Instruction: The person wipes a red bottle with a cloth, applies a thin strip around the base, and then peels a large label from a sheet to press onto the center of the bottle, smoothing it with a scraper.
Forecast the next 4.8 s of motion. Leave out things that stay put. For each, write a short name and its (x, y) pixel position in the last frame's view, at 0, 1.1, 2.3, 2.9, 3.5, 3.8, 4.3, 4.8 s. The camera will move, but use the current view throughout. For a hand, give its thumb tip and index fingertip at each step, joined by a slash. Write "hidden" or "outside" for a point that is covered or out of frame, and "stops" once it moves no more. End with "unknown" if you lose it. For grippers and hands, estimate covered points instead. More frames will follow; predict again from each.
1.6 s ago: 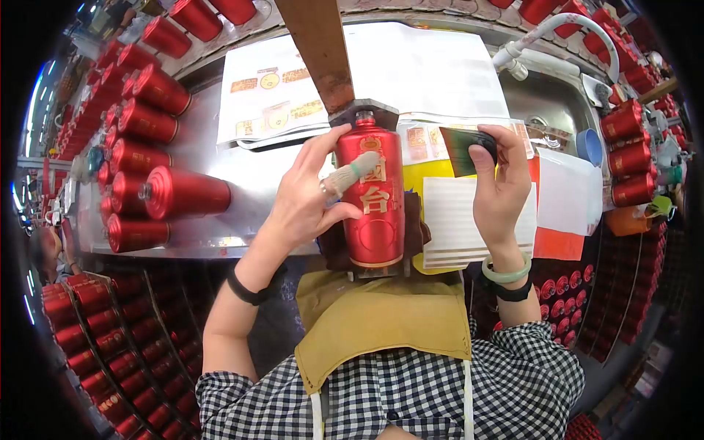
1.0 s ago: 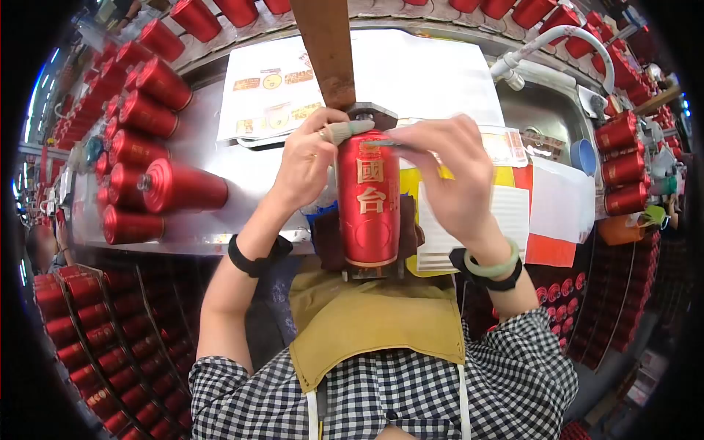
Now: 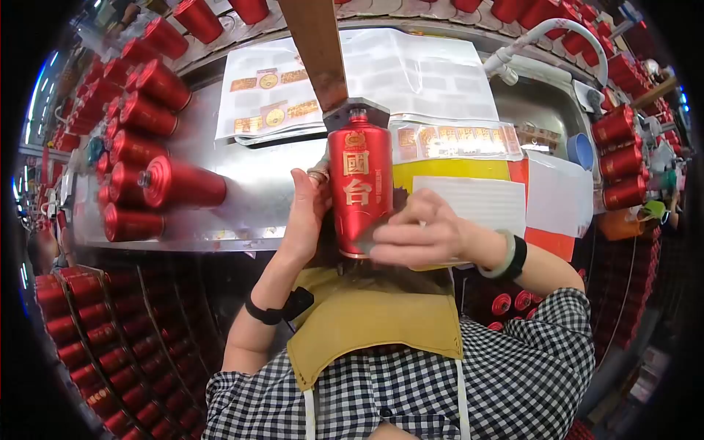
dark flat scraper: (372, 236) (375, 213) (475, 168) hidden hidden hidden hidden (494, 68)
gold label strip with round medallion: (268, 80) (268, 80) (268, 80) (268, 80) (268, 80) (285, 80) (270, 82) (418, 110)
left hand: (288, 164)/(340, 152) (284, 169)/(337, 150) (334, 246)/(320, 168) (307, 144)/(278, 121) (316, 105)/(291, 98) (317, 108)/(294, 95) (271, 119)/(244, 88) (396, 118)/(379, 59)
right hand: (393, 236)/(382, 242) (396, 213)/(387, 213) (447, 168)/(463, 166) (346, 90)/(336, 89) (331, 63)/(323, 53) (321, 75)/(328, 69) (344, 65)/(350, 63) (478, 68)/(463, 55)

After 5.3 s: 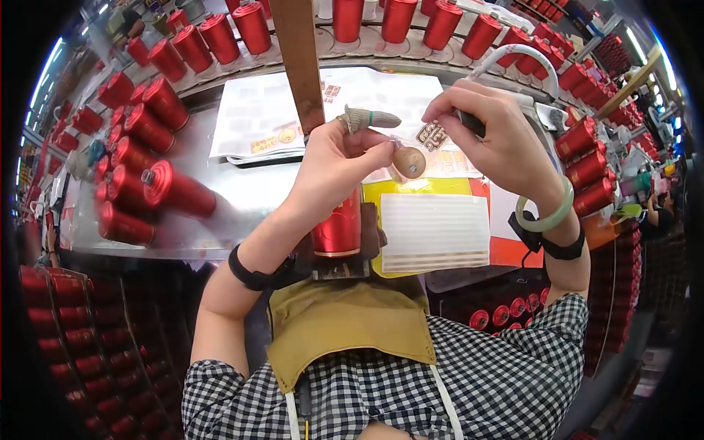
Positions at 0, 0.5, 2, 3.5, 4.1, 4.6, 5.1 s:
dark flat scraper: (471, 123) (485, 123) (452, 201) (420, 247) (418, 245) (417, 247) (404, 227)
gold label strip with round medallion: (409, 162) (415, 163) (424, 195) (417, 195) (415, 194) (412, 191) (369, 194)
left hand: (393, 148)/(393, 127) (391, 158)/(390, 140) (402, 195)/(386, 158) (389, 205)/(359, 157) (387, 201)/(362, 159) (388, 201)/(369, 164) (336, 192)/(335, 172)
right hand: (451, 126)/(441, 116) (467, 118)/(467, 101) (425, 193)/(428, 185) (410, 240)/(415, 211) (409, 237)/(414, 210) (408, 233)/(412, 207) (379, 227)/(366, 213)

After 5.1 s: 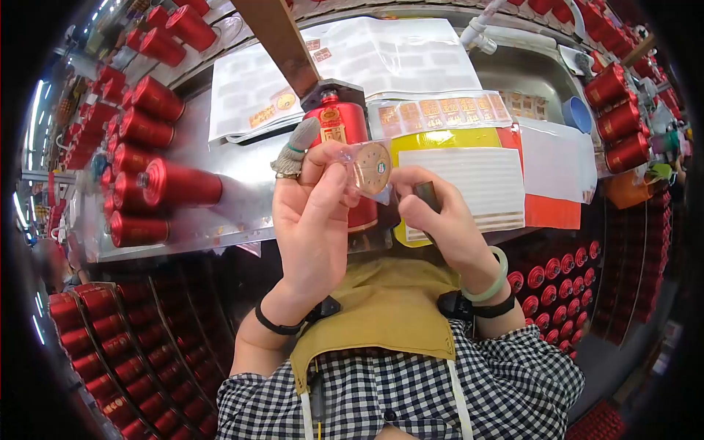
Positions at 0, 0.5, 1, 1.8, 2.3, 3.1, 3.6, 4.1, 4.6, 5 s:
dark flat scraper: (426, 196) (444, 159) hidden hidden (499, 88) (456, 99) (408, 117) (388, 128) (373, 146) (364, 171)
gold label strip with round medallion: (371, 168) (395, 148) (515, 106) (505, 77) (461, 95) (400, 104) (352, 124) (331, 144) (321, 172) (319, 189)
left hand: (333, 166)/(331, 139) (334, 197)/(313, 143) (299, 197)/(275, 156) (313, 165)/(303, 121) (436, 86)/(420, 65) (403, 126)/(386, 77) (355, 137)/(340, 99) (327, 155)/(321, 117) (290, 170)/(297, 150) (299, 184)/(268, 147)
right hand: (394, 199)/(379, 181) (402, 166)/(404, 155) (519, 103)/(519, 100) (507, 72)/(498, 63) (473, 109)/(433, 43) (422, 127)/(392, 68) (373, 138)/(338, 91) (351, 153)/(312, 104) (352, 171)/(299, 112) (343, 196)/(296, 138)

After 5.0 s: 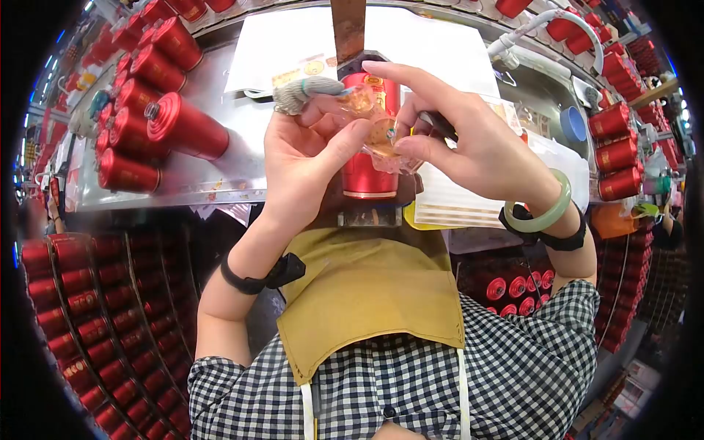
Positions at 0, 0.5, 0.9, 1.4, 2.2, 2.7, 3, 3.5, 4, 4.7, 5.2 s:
red bottle with gold characters: (370, 137) (370, 137) (370, 137) (370, 137) (370, 137) (370, 137) (370, 137) (370, 137) (370, 137) (370, 137) (367, 108)
dark flat scraper: (438, 124) (448, 204) (437, 160) (440, 161) (443, 166) (440, 166) (440, 165) (439, 166) (442, 165) (453, 152) (441, 156)
gold label strip with round medallion: (383, 135) (396, 219) (382, 169) (378, 166) (387, 166) stops
left hand: (359, 127)/(332, 85) (341, 213)/(335, 199) (330, 166)/(330, 165) (331, 152)/(333, 143) (359, 160)/(340, 133) (356, 156)/(345, 134) (357, 158)/(349, 139) (356, 158)/(348, 140) (361, 158)/(353, 142) (354, 157)/(343, 137) (350, 159)/(336, 150)
right hand: (410, 145)/(374, 78) (422, 214)/(418, 205) (413, 163)/(417, 160) (409, 168)/(412, 164) (417, 167)/(414, 166) (413, 162)/(415, 166) (413, 161)/(414, 166) (412, 165)/(412, 166) (416, 162)/(417, 168) (421, 153)/(423, 146) (373, 209)/(408, 115)

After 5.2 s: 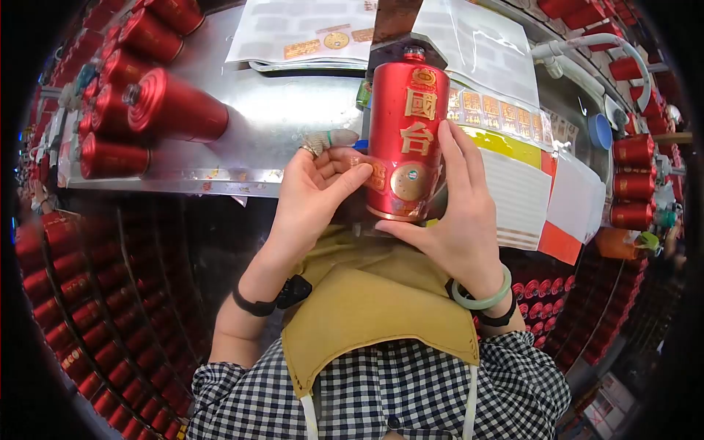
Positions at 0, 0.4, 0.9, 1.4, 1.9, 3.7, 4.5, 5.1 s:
gold label strip with round medallion: (407, 180) (408, 181) (404, 180) (406, 182) (405, 180) (409, 181) (424, 185) (411, 181)
left hand: (364, 167)/(347, 150) (372, 171)/(354, 159) (372, 172)/(357, 155) (374, 181)/(360, 153) (372, 177)/(357, 146) (385, 190)/(368, 144) (410, 202)/(398, 149) (382, 189)/(364, 146)
right hand: (385, 229)/(444, 125) (416, 184)/(438, 130) (422, 182)/(439, 122) (426, 188)/(437, 127) stops

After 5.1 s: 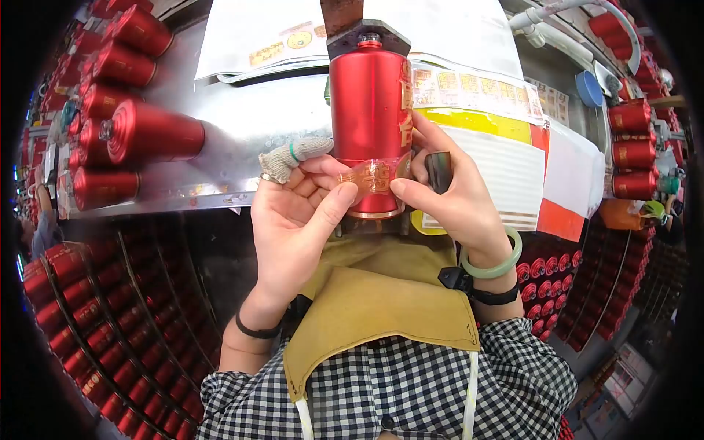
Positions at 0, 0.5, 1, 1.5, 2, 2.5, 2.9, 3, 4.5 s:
dark flat scraper: (438, 170) (440, 165) (441, 165) (441, 164) (434, 165) (430, 167) (425, 168) (424, 167) (449, 155)
left hand: (346, 190)/(323, 147) (343, 185)/(322, 148) (337, 183)/(317, 147) (339, 177)/(319, 143) (342, 175)/(321, 147) (341, 167)/(325, 143) (342, 169)/(325, 144) (341, 169)/(325, 144) (336, 169)/(318, 145)
right hand: (395, 186)/(402, 115) (398, 170)/(405, 112) (398, 172)/(403, 119) (398, 167)/(409, 111) (382, 169)/(405, 115) (377, 168)/(406, 109) (366, 174)/(408, 109) (368, 174)/(410, 112) (396, 162)/(411, 117)

